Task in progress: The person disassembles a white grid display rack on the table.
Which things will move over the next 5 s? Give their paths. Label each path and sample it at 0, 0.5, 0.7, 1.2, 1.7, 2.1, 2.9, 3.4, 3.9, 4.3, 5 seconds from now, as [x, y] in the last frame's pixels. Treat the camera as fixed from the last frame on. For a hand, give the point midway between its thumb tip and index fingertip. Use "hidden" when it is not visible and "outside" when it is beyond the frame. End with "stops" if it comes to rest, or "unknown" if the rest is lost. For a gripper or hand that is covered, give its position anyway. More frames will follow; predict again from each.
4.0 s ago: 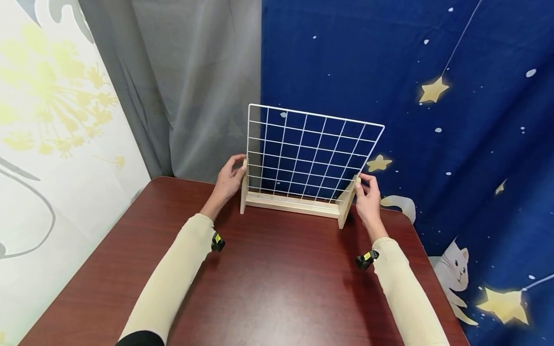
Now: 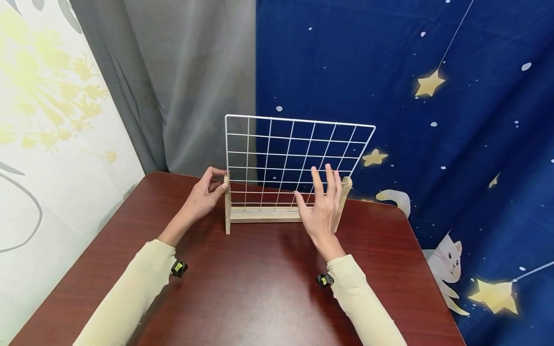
white wire grid panel: [294, 168] [294, 168] [294, 168] [294, 168] [295, 170] [294, 169] [295, 169] [295, 162] [295, 158] [295, 156] [297, 150]
right hand: [299, 179] [282, 181] [280, 182] [277, 179] [275, 177] [274, 174] [275, 172] [275, 167] [275, 163] [275, 162] [275, 154]

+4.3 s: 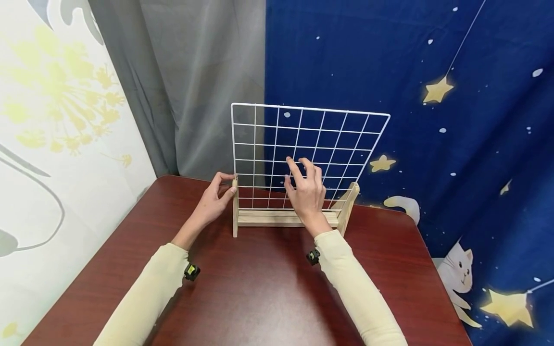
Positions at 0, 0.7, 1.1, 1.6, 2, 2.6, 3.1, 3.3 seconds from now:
white wire grid panel: [303, 160] [304, 154] [305, 147] [309, 139] [311, 132] [314, 124] [316, 117] [320, 120]
right hand: [283, 165] [283, 158] [284, 151] [288, 144] [289, 138] [290, 129] [293, 122] [296, 124]

